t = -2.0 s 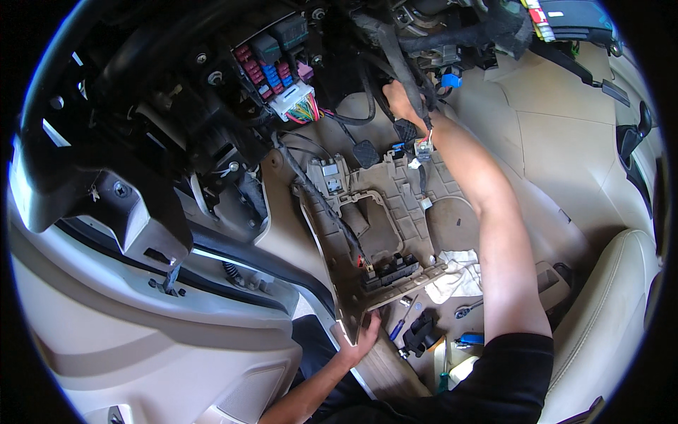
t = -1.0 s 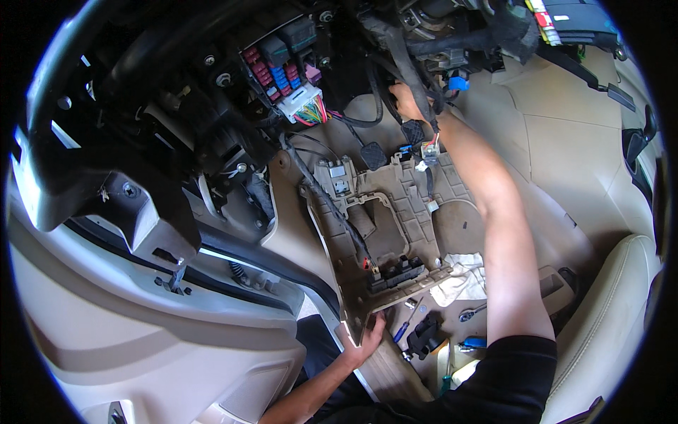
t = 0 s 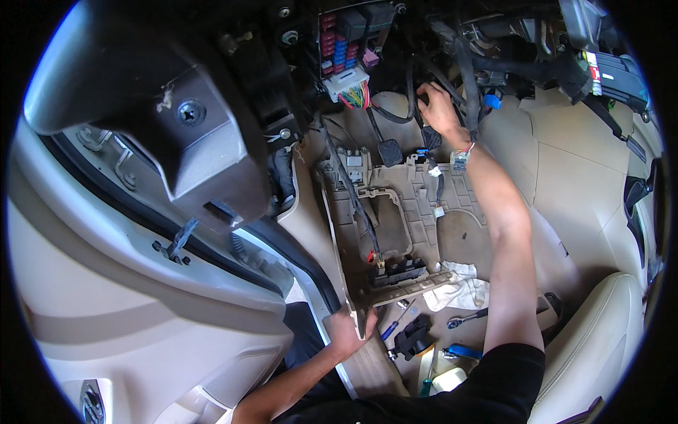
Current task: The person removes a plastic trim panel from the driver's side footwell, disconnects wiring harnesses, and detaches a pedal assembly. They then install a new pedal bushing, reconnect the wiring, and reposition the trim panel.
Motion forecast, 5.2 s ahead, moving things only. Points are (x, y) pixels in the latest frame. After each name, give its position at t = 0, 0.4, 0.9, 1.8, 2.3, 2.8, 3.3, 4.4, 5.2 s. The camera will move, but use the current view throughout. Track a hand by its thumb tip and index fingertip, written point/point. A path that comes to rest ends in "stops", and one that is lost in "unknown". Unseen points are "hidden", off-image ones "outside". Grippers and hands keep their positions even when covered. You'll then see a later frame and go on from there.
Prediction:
black-handled screwdriver: hidden hidden hidden hidden hidden hidden hidden (488, 262) (474, 280)
white rag: (459, 287) (459, 287) (459, 287) (459, 287) (459, 287) (459, 287) (459, 287) (459, 287) (475, 304)
left hand: (375, 311)/(369, 310) (374, 311)/(369, 310) (376, 308)/(369, 313) (372, 310)/(369, 308) (376, 310)/(370, 312) (377, 309)/(372, 311) (376, 308)/(371, 307) (375, 304)/(368, 306) (406, 334)/(401, 317)
right hand: (419, 100)/(420, 93) (421, 100)/(417, 88) (419, 97)/(419, 89) (420, 101)/(421, 94) (424, 97)/(421, 90) (423, 94)/(430, 94) (429, 94)/(436, 90) (495, 249)/(499, 250) (488, 295)/(481, 285)

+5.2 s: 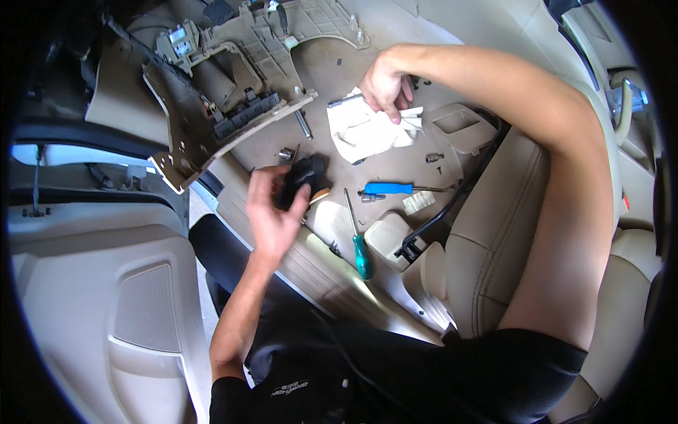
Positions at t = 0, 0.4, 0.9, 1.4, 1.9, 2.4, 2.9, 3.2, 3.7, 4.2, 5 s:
beige plastic trim panel: (249, 74) (239, 70) (199, 49) (225, 42) (240, 50) (248, 59) (248, 69) stops
round gray rubber bushing: hidden hidden (307, 23) (335, 32) (363, 42) (390, 54) outside outside (268, 35) (246, 8) outside
left hand: (302, 188)/(287, 169) (226, 116)/(246, 109) (134, 98)/(189, 70) (147, 117)/(215, 83) (213, 107)/(244, 96) (238, 123)/(254, 116) (274, 145)/(295, 142) (327, 100)/(305, 65) (230, 68)/(244, 39) (220, 79)/(226, 51) (337, 92)/(294, 38)
right hand: (394, 120)/(385, 113) (393, 55)/(403, 52) (427, 44)/(440, 44) (312, 58)/(310, 49) (315, 56)/(307, 46) (387, 44)/(367, 30) outside outside outside outside/(317, 4) outside

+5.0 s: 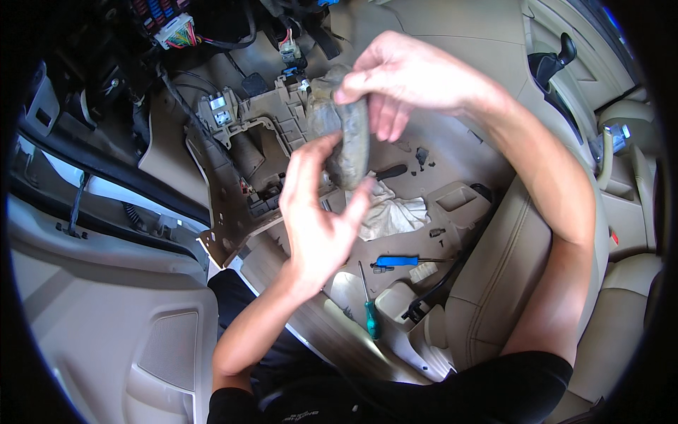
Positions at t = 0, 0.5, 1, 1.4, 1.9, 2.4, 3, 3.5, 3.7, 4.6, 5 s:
round gray rubber bushing: (341, 127) (334, 135) (325, 154) (324, 146) (389, 55) (385, 57) (320, 29) (300, 38) (293, 33) (292, 26) (292, 26)
left hand: (365, 188)/(334, 141) (296, 184)/(282, 143) (252, 174)/(254, 154) (260, 165)/(258, 162) (261, 68)/(255, 59) (247, 50)/(249, 36) (280, 73)/(273, 71) (263, 49)/(264, 50) (257, 45)/(259, 46) (254, 40)/(255, 41) (258, 37)/(255, 38)
right hand: (333, 80)/(349, 104) (392, 120)/(399, 125) (363, 111)/(358, 113) (350, 97)/(342, 91) (404, 47)/(403, 42) (409, 55)/(407, 43) (333, 16)/(341, 8) (311, 28)/(310, 20) (306, 23)/(309, 13) (332, 38)/(332, 42) (336, 40)/(327, 43)

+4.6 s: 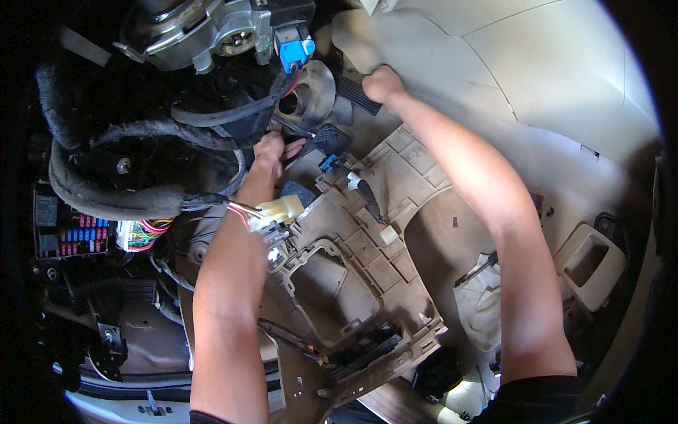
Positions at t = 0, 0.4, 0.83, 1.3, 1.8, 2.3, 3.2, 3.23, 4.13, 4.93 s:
round gray rubber bushing: (307, 93) (307, 93) (307, 93) (302, 97) (299, 97) (295, 100) (298, 100) stops
left hand: (277, 124)/(280, 122) (279, 117)/(278, 119) (272, 116)/(272, 117) (273, 112)/(271, 116) (287, 113)/(282, 113) (283, 118)/(276, 113) (295, 113)/(296, 124) (295, 113)/(296, 124) (293, 118)/(296, 127) (299, 116)/(302, 128)
right hand: (363, 80)/(367, 83) (370, 80)/(361, 89) (347, 107)/(353, 122) (333, 109)/(326, 96) (341, 124)/(331, 113) (355, 128)/(356, 129) (335, 130)/(337, 124) (333, 129)/(335, 125) (341, 149)/(319, 94) (333, 129)/(331, 124)

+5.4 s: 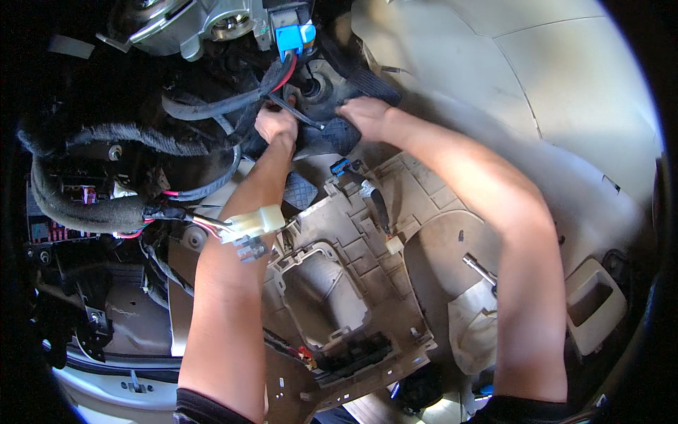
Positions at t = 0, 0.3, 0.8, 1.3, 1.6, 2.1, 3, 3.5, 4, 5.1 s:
left hand: (295, 99)/(276, 105) (292, 100)/(273, 104) (301, 101)/(291, 108) (303, 105)/(294, 107) (307, 109)/(301, 109) (301, 107)/(289, 105) (293, 106)/(272, 105) (302, 123)/(297, 94) (305, 125)/(293, 94) (300, 121)/(291, 95)
right hand: (352, 133)/(341, 117) (347, 139)/(334, 100) (335, 95)/(329, 75) (353, 130)/(338, 110) (350, 131)/(337, 113) (348, 131)/(337, 115) (350, 132)/(342, 104) (353, 136)/(339, 96) (330, 96)/(324, 78) (333, 104)/(324, 76)

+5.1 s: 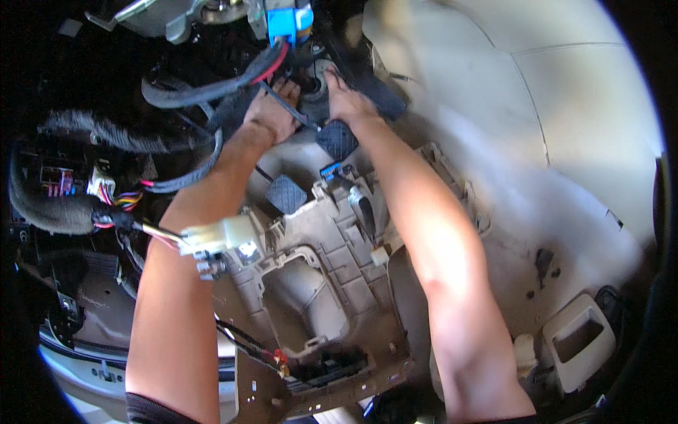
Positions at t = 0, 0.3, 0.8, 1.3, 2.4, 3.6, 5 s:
left hand: (299, 118)/(293, 89) (288, 124)/(300, 88) (299, 130)/(319, 108) (315, 133)/(334, 110) (293, 138)/(297, 112) (292, 135)/(300, 113) (312, 116)/(316, 69)
right hand: (334, 103)/(329, 74) (349, 117)/(342, 86) (349, 133)/(340, 103) (347, 149)/(340, 120) (340, 143)/(339, 125) (325, 122)/(322, 88) (327, 122)/(332, 69)

